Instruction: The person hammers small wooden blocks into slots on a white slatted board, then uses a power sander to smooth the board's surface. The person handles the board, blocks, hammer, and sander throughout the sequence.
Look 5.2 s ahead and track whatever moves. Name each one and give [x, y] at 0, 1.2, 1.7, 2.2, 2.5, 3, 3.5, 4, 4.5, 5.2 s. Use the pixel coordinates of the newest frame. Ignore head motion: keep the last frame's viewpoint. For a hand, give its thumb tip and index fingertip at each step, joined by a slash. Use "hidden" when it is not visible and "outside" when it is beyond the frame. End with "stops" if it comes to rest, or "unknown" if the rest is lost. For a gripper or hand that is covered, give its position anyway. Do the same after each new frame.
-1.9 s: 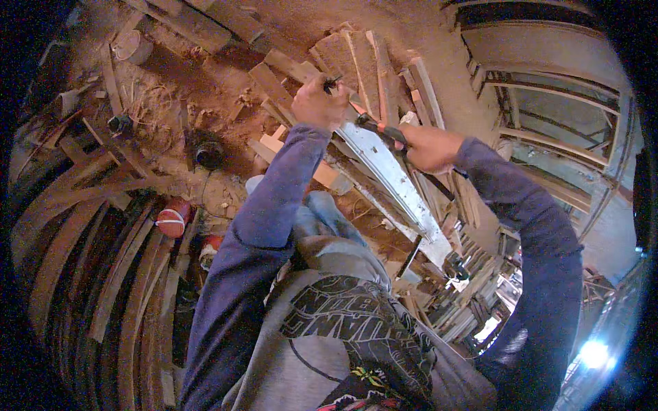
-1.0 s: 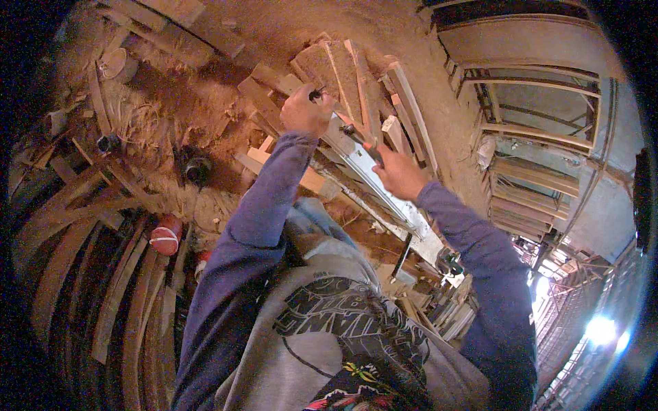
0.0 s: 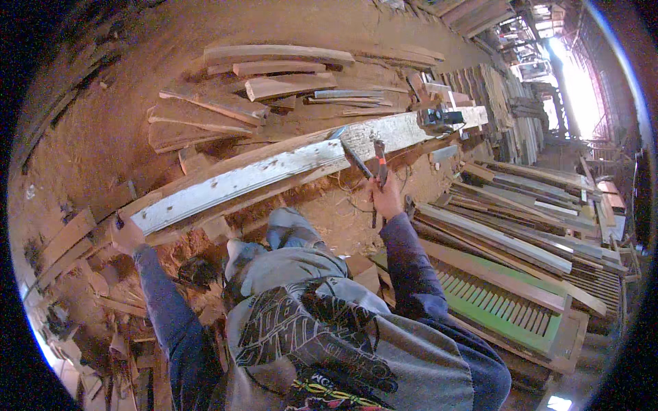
pincers with black and orange handles: [381, 164] [396, 130] stops
thin dark metal punch: [119, 222] [194, 181] [194, 176] stops
bunch of small rusty nails: hidden [371, 147] [366, 147] [361, 147] [364, 150] [364, 145] [369, 142] [386, 145] [388, 145] [370, 151]
left hand: [120, 213]/[116, 217] [201, 173]/[190, 177] [203, 166]/[189, 173] [203, 165]/[193, 172] [204, 166]/[194, 171] [204, 163]/[192, 173] [204, 164]/[192, 169] [204, 161]/[190, 170] stops
right hand: [370, 178]/[375, 178] [390, 141]/[397, 137] [359, 143]/[368, 130] [362, 146]/[365, 135] [365, 146]/[365, 141] [365, 144]/[364, 139] [367, 142]/[369, 138] [395, 138]/[394, 139] [396, 130]/[395, 137] [368, 147]/[369, 145]

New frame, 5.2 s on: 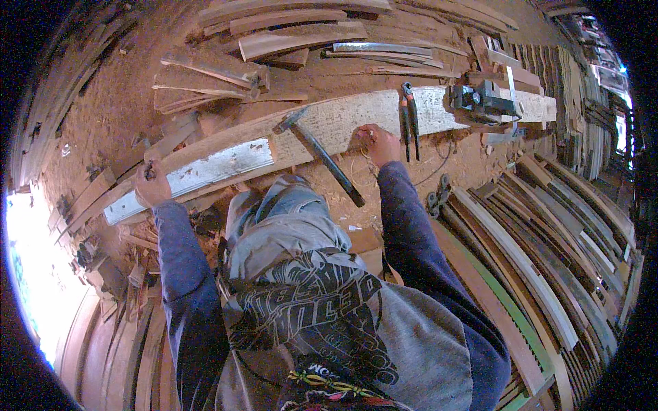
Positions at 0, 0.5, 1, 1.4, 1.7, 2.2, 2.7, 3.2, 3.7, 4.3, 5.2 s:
thin dark metal punch: [149, 172] [148, 171] [147, 169] [147, 169] [147, 169] [160, 181] [247, 276] [301, 277] [320, 244] [319, 239] hidden
bunch of small rusty nails: [370, 136] [391, 137] [365, 126] [392, 139] [375, 134] [372, 137] [238, 242] [248, 295] hidden hidden hidden
left hand: [155, 160]/[148, 165] [155, 161]/[149, 165] [154, 161]/[147, 167] [154, 159]/[149, 163] [155, 159]/[148, 164] [164, 172]/[159, 174] [248, 271]/[244, 272] [299, 277]/[302, 273] [317, 244]/[321, 246] [314, 239]/[320, 239] [267, 265]/[261, 262]
right hand: [362, 134]/[364, 130] [391, 124]/[389, 129] [356, 124]/[359, 121] [397, 128]/[396, 133] [366, 128]/[370, 128] [363, 127]/[367, 130] [223, 236]/[227, 230] [240, 297]/[243, 297] [273, 265]/[276, 264] [273, 282]/[277, 280] [295, 187]/[294, 179]

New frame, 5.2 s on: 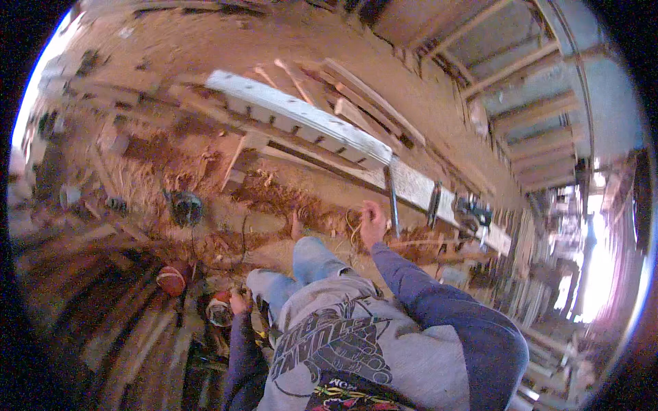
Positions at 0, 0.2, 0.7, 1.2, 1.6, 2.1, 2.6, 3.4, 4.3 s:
white slotted wooden board: [303, 115] [303, 115] [303, 115] [327, 109] [319, 115] [314, 123] [321, 120] [305, 110] [315, 114]
dark-handled hammer: [392, 197] [392, 197] [418, 188] [419, 167] stops
pincers with black and orange handles: [434, 203] [434, 203] [434, 203] [434, 203] [434, 203] [434, 203] [446, 198] [393, 139] [388, 153]
thin dark metal punch: hidden hidden hidden [358, 127] [359, 135] [351, 137] [312, 105] [281, 74] [279, 74]
left hand: [255, 288]/[245, 284] [262, 244]/[253, 242] [361, 143]/[358, 124] [359, 129]/[358, 124] [350, 134]/[354, 130] [344, 141]/[347, 132] [319, 103]/[319, 94] [289, 73]/[278, 73] [290, 73]/[280, 70]
right hand: [365, 209]/[367, 203] [394, 208]/[407, 203] [419, 206]/[420, 203] [431, 185]/[428, 179] [426, 189]/[426, 188] [426, 197]/[432, 193] [445, 202]/[445, 202] [407, 148]/[399, 148] [388, 170]/[394, 171]

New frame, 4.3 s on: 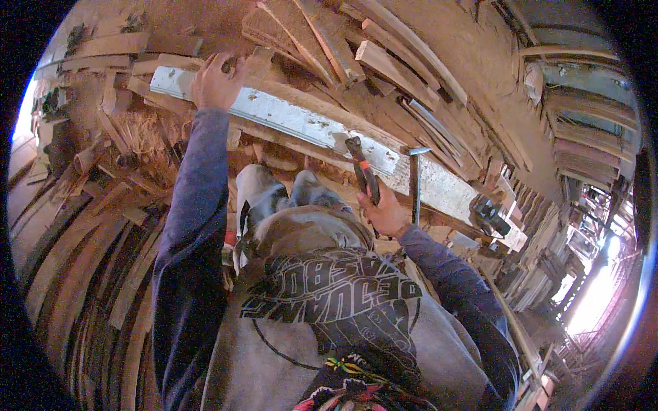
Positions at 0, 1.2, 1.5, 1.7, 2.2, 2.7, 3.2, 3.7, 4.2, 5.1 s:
white slotted wooden board: [278, 114] [266, 108] [266, 108] [266, 108] [266, 108] [266, 108] [266, 108] [266, 108] [266, 108] [273, 79]
dark-handled hammer: [415, 189] [415, 189] [415, 189] [415, 189] [415, 189] [454, 171] [400, 158] [422, 166] [392, 152] [353, 130]
pincers with black and orange handles: [365, 173] [437, 186] [439, 184] [441, 183] [444, 180] stops
thin dark metal punch: [230, 64] [271, 168] [217, 208] [234, 243] hidden hidden hidden hidden hidden [168, 67]
left hand: [243, 60]/[234, 56] [281, 166]/[279, 159] [226, 208]/[222, 207] [236, 242]/[235, 244] [245, 267]/[249, 269] [241, 229]/[239, 236] [240, 214]/[227, 213] [236, 204]/[229, 210] [192, 115]/[181, 115] [184, 64]/[177, 62]
right hand: [359, 194]/[369, 193] [429, 198]/[430, 190] [436, 187]/[447, 181] [435, 178]/[445, 173] [434, 177]/[444, 171] [448, 192]/[453, 183] [415, 184]/[417, 167] [433, 192]/[436, 176] [410, 182]/[412, 165] [390, 176]/[396, 159]

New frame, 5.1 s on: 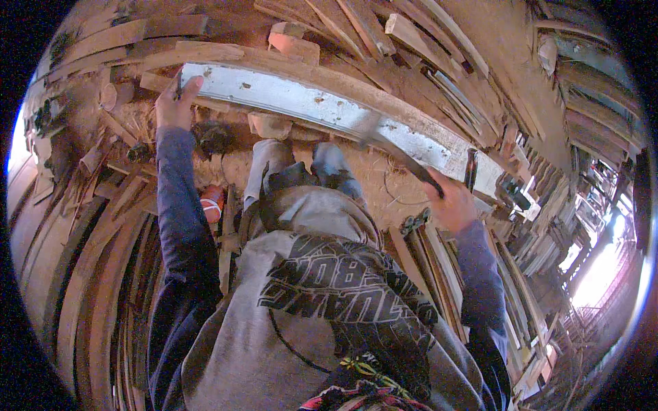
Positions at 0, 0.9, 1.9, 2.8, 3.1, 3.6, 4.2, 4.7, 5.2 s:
white slotted wooden board: [319, 106] [322, 109] [302, 102] [277, 93] [277, 93] [277, 93] [321, 107] [329, 114] [323, 106]
dark-handled hammer: [402, 157] [399, 151] [354, 142] [240, 103] [210, 84] [272, 115] [379, 152] [470, 201] [464, 176]
thin dark metal punch: [179, 84] [177, 87] [186, 86] [197, 79] [189, 94] [190, 95] [178, 90] [186, 92] [195, 93]
left hand: [198, 80]/[187, 75] [196, 82]/[187, 78] [205, 80]/[198, 71] [182, 73]/[203, 73] [161, 77]/[190, 73] [166, 78]/[193, 77] [193, 82]/[191, 79] [184, 82]/[179, 76] [189, 88]/[181, 78]
right hand: [427, 187]/[431, 168] [424, 187]/[428, 168] [394, 171]/[399, 151] [302, 117]/[313, 94] [265, 102]/[277, 81] [335, 138]/[345, 118] [397, 183]/[405, 165] [454, 214]/[460, 211] [443, 170]/[438, 162]

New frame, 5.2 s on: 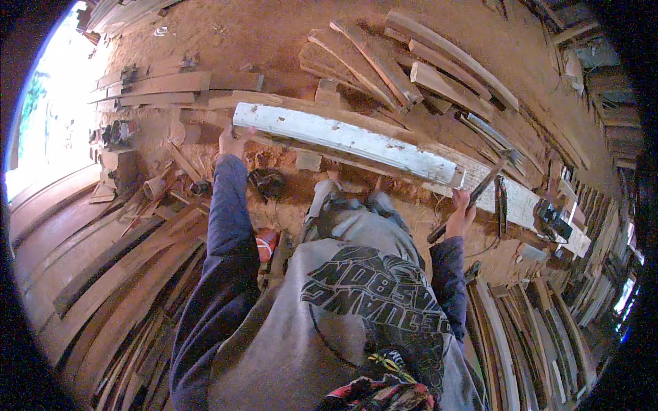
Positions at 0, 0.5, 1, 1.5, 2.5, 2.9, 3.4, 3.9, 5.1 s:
white slotted wooden board: [347, 139] [367, 158] [366, 158] [358, 152] [367, 157] [368, 161] [373, 159] [376, 161] [356, 155]
dark-handled hammer: [480, 189] [492, 197] [453, 193] [371, 165] [482, 234] [477, 208] [483, 206] [492, 196] [430, 196]
thin dark metal punch: [251, 131] [258, 134] [253, 137] [257, 144] [251, 148] [244, 150] [236, 144] [234, 133] [241, 136]
left hand: [247, 127]/[241, 119] [270, 132]/[257, 129] [263, 138]/[257, 131] [267, 146]/[263, 133] [264, 147]/[260, 140] [255, 147]/[252, 146] [250, 139]/[244, 136] [252, 131]/[240, 127] [254, 131]/[250, 126]
right hand: [468, 195]/[465, 189] [485, 216]/[490, 214] [465, 212]/[469, 206] [386, 183]/[391, 175] [481, 250]/[484, 248] [461, 216]/[459, 216] [467, 209]/[464, 208] [474, 207]/[471, 206] [444, 216]/[449, 204]

